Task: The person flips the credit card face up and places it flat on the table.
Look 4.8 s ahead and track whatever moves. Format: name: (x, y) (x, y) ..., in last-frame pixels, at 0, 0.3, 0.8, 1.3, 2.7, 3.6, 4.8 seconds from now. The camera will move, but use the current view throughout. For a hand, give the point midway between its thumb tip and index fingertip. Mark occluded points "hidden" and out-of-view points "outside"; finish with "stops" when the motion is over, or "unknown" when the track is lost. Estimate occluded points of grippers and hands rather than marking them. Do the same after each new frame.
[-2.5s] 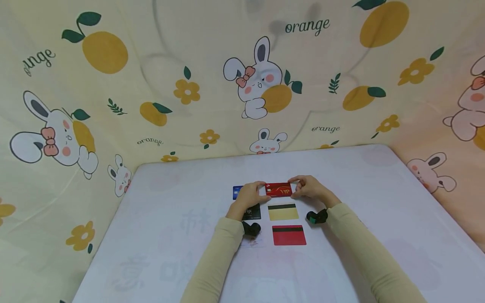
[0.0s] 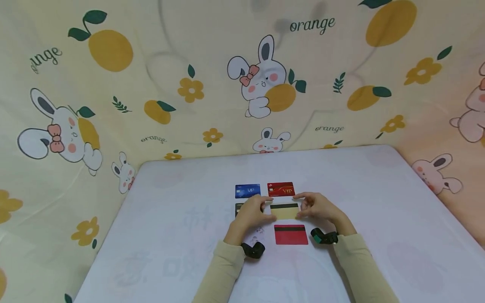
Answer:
gold credit card: (285, 211) (285, 211) (285, 211) (285, 211) (282, 209) (279, 203) (282, 199)
left hand: (279, 208) (278, 210) (279, 211) (280, 210) (291, 209) (289, 203) (291, 198)
right hand: (298, 206) (299, 208) (300, 209) (300, 210) (296, 210) (293, 204) (287, 208)

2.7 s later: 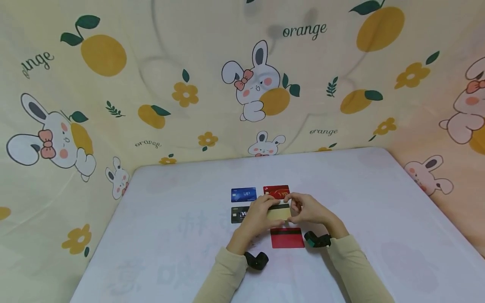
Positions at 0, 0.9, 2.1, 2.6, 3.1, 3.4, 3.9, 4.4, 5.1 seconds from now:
gold credit card: (278, 212) (275, 206) (278, 201) (279, 200) stops
left hand: (286, 211) (285, 205) (287, 201) stops
right hand: (291, 213) (289, 207) (282, 210) (281, 215) (281, 216) (280, 216) (280, 215) (282, 214) (288, 209)

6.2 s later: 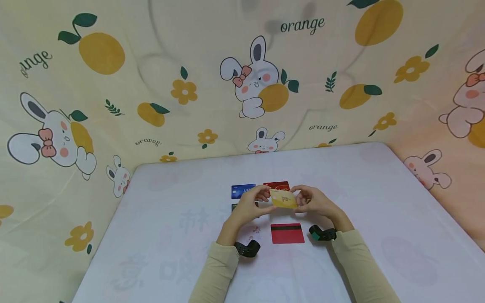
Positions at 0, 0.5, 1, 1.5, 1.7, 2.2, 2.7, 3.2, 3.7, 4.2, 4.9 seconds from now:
gold credit card: (283, 199) (283, 199) (283, 200) (284, 201) (284, 202) (283, 203) (282, 204) (281, 206) stops
left hand: (278, 198) (276, 200) (276, 201) (276, 204) (275, 204) (275, 205) (274, 206) (274, 207) (274, 208) (273, 208) (277, 210)

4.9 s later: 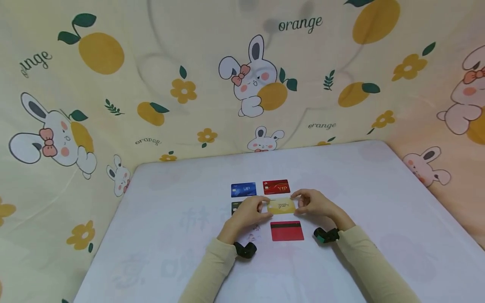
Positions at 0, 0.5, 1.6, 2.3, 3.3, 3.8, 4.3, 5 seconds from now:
left hand: (276, 208) (276, 217) (279, 232) (279, 233) (281, 230) (286, 226) (292, 226) (290, 225)
right hand: (297, 205) (304, 214) (302, 231) (302, 231) (303, 229) (302, 226) (299, 225) (297, 224)

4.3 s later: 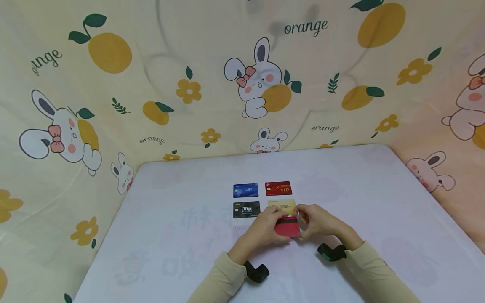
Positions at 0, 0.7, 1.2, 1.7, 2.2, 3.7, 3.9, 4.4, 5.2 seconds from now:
pink and white credit card with red back: (286, 226) (284, 225) (283, 224) (281, 218) (281, 215) (285, 212) (285, 212) (286, 213) (288, 218)
left hand: (294, 227) (292, 226) (292, 224) (292, 219) (290, 216) (292, 213) (292, 212) (292, 208) (288, 211)
right hand: (301, 227) (299, 226) (298, 225) (294, 220) (290, 219) (286, 226) (286, 226) (288, 225) (292, 223)

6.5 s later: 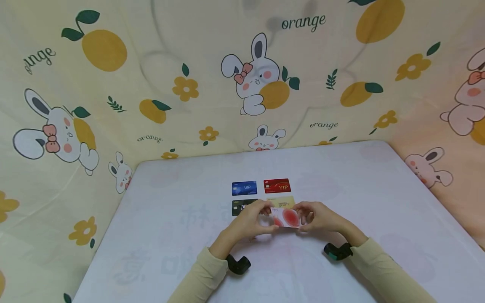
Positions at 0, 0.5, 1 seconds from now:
left hand: (280, 218) (280, 222) (279, 228)

